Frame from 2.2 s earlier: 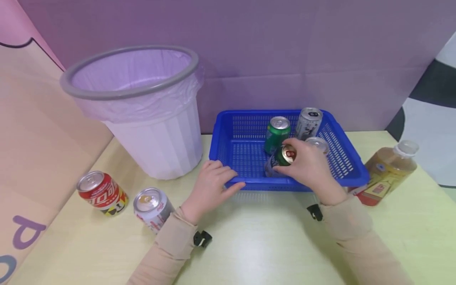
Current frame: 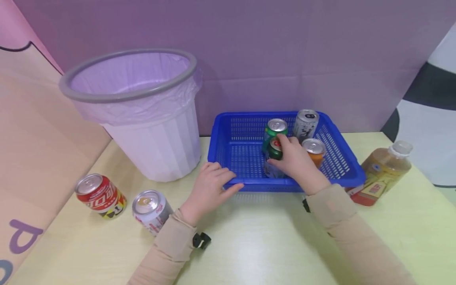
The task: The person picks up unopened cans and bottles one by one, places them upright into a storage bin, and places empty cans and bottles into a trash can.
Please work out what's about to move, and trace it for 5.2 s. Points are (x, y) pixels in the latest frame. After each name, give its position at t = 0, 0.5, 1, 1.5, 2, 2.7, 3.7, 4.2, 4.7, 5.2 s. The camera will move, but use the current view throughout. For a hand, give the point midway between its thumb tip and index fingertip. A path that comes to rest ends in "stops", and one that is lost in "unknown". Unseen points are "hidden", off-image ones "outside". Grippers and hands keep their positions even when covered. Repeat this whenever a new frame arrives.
left hand: (241, 183) (241, 183) (240, 183) (241, 182) (241, 182) (240, 183) (240, 181) (240, 182) (236, 184) (213, 178)
right hand: (274, 147) (279, 147) (289, 153) (292, 168) (296, 178) (292, 185) stops

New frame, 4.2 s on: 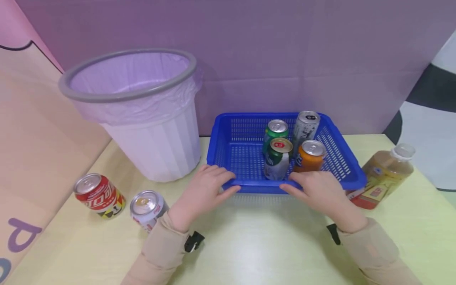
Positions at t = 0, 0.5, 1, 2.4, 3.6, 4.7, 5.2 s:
silver Coca-Cola can: (150, 211) (150, 211) (150, 211) (150, 211) (157, 212) (166, 190) (172, 174)
left hand: (239, 184) (234, 185) (211, 180) (176, 190) (160, 211) (166, 190) (166, 177)

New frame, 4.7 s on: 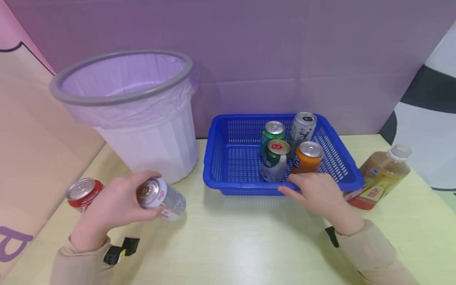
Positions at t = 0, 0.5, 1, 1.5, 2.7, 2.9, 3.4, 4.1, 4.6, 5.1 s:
silver Coca-Cola can: (162, 199) (166, 184) (180, 180) (202, 165) (235, 167) (236, 167) (236, 168) (237, 164) (238, 136) (244, 124)
left hand: (163, 194) (162, 181) (172, 177) (196, 165) (233, 166) (234, 165) (236, 166) (237, 161) (240, 131) (247, 116)

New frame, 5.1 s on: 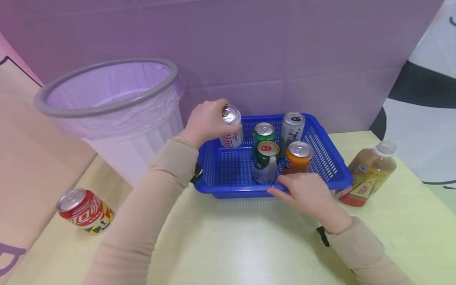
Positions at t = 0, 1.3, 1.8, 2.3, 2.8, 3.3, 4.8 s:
silver Coca-Cola can: (231, 127) (236, 135) (234, 146) stops
left hand: (235, 119) (239, 128) (241, 138) (240, 136) (240, 134) (240, 134) (235, 131)

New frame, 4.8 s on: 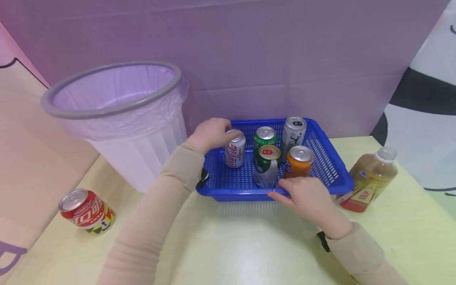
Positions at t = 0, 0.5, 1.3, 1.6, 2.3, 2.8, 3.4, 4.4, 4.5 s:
left hand: (236, 133) (238, 152) (235, 180) (233, 183) (227, 187) (220, 190) (190, 188) (109, 172) (104, 172)

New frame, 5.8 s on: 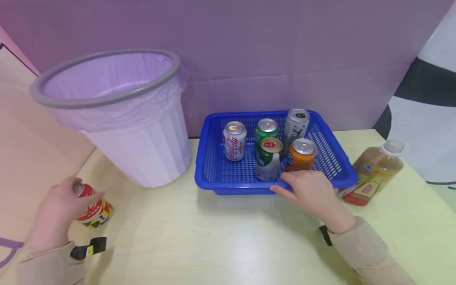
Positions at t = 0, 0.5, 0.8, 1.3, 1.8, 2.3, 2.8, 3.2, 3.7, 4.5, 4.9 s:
red and yellow Coca-Cola can: (91, 206) (91, 205) (92, 205) (93, 204) (92, 202) (94, 190) (98, 185) (102, 183) (117, 186) (141, 179) (153, 172)
left hand: (92, 185) (90, 188) (90, 189) (88, 190) (89, 188) (89, 181) (97, 176) (106, 172) (121, 174) (140, 169) (151, 162)

